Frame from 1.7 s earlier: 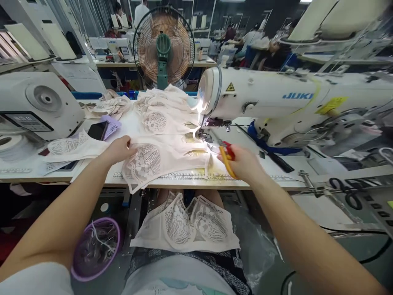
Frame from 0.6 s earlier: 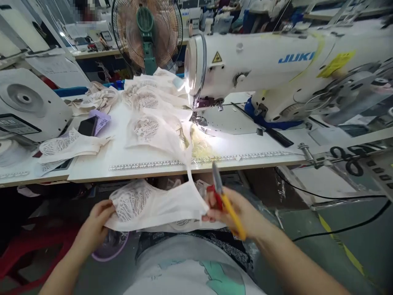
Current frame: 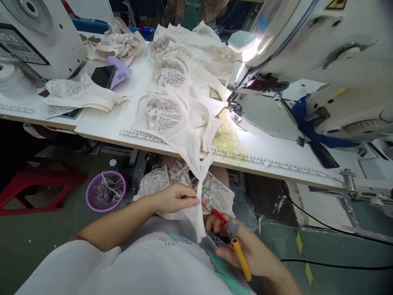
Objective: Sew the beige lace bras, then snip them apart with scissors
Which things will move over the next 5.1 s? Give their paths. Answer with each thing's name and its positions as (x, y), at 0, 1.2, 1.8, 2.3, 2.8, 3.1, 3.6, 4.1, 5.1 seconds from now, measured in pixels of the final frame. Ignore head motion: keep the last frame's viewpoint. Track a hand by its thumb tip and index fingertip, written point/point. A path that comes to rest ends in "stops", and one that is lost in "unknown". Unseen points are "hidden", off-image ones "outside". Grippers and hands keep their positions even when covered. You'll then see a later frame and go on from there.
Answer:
red and yellow scissors: (232, 236) (236, 204) (243, 209) (226, 211) (237, 210) (238, 218) (238, 220) (236, 220) (223, 213)
beige lace bra: (187, 215) (212, 215) (220, 207) (214, 213) (209, 210) (210, 208) (207, 208) (202, 208) (201, 207)
left hand: (200, 204)/(204, 209) (218, 209)/(226, 212) (216, 207)/(211, 206) (219, 214)/(217, 220) (208, 199)/(203, 193) (206, 197)/(209, 177) (208, 200)/(206, 197) (195, 202)/(191, 200) (205, 203)/(195, 206)
right hand: (218, 246)/(219, 238) (216, 210)/(215, 209) (228, 208)/(236, 210) (217, 218)/(224, 214) (225, 218)/(224, 208) (222, 213)/(227, 213) (223, 212)/(227, 215) (219, 212)/(222, 212) (208, 215)/(211, 208)

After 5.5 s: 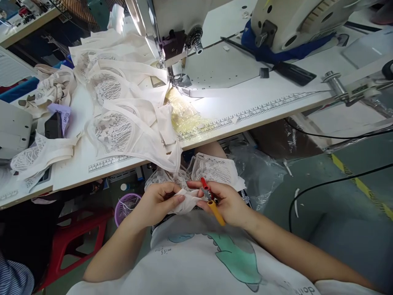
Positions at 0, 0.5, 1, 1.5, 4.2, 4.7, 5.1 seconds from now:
red and yellow scissors: (211, 202) (219, 200) (225, 204) (239, 209) hidden (168, 136) (226, 170)
beige lace bra: (186, 200) (189, 202) (201, 204) (205, 199) (206, 177) stops
beige lace bra: (132, 134) (132, 134) (132, 134) (132, 134) (132, 134) (140, 136) (137, 188)
left hand: (185, 196)/(183, 203) (183, 198)/(186, 202) (197, 199)/(193, 201) (205, 195)/(200, 198) (159, 193)/(163, 188) (103, 121)/(100, 118) unknown
right hand: (198, 204)/(200, 199) (197, 204)/(207, 201) (209, 207)/(221, 207) (239, 231)/(253, 219) unknown

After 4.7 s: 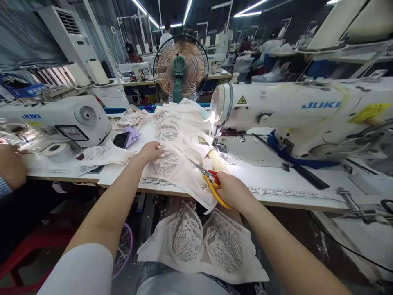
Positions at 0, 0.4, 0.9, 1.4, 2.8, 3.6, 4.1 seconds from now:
red and yellow scissors: (209, 179) (259, 227) (240, 287) (253, 279) (242, 235) (253, 244) (262, 261)
beige lace bra: (178, 168) (165, 210) (194, 247) (200, 252) (202, 258) (223, 257) (218, 255)
right hand: (212, 186)/(219, 186) (233, 232)/(239, 229) (243, 286)/(237, 282) (230, 271)/(239, 274) (235, 251)/(243, 251) (242, 257)/(238, 249) (239, 255)/(245, 262)

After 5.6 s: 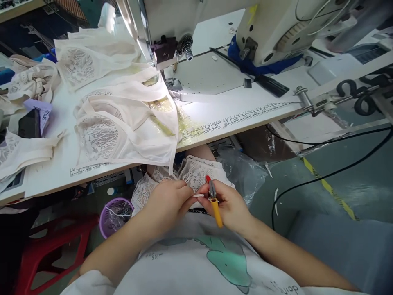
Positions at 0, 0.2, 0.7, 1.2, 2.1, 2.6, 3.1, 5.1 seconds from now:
red and yellow scissors: (214, 201) (211, 198) (217, 188) (229, 189) (235, 199) (235, 199) hidden hidden
beige lace bra: (193, 201) (188, 203) (187, 201) (195, 199) (197, 202) (198, 201) (199, 199) (172, 197)
left hand: (198, 198)/(191, 203) (190, 193)/(188, 201) (183, 189)/(183, 195) (195, 189)/(188, 194) (201, 189)/(193, 193) (201, 189)/(194, 194) (196, 186)/(194, 191) (156, 203)/(160, 194)
right hand: (196, 200)/(202, 198) (195, 201)/(201, 196) (198, 199)/(202, 195) (222, 202)/(220, 195) (238, 220)/(238, 211) (227, 217)/(246, 205) unknown

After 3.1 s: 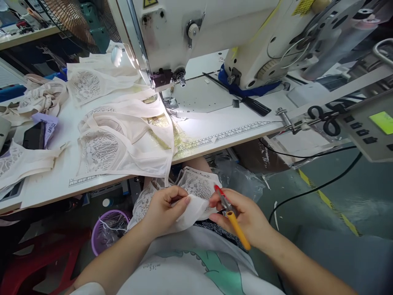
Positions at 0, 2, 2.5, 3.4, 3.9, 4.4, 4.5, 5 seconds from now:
red and yellow scissors: hidden hidden (168, 144) (215, 241) (209, 212) (192, 205) (193, 205) (202, 205)
beige lace bra: (192, 211) (167, 210) stops
beige lace bra: (122, 152) (122, 152) (133, 153) (159, 231) (167, 241) (160, 242) (159, 242) (187, 235)
left hand: (190, 199)/(188, 204) (152, 216)/(156, 206) (90, 138)/(87, 127) (122, 220)/(133, 221) (174, 218)/(171, 231) (167, 224)/(152, 232) (166, 224)/(153, 233) (184, 212)/(195, 209)

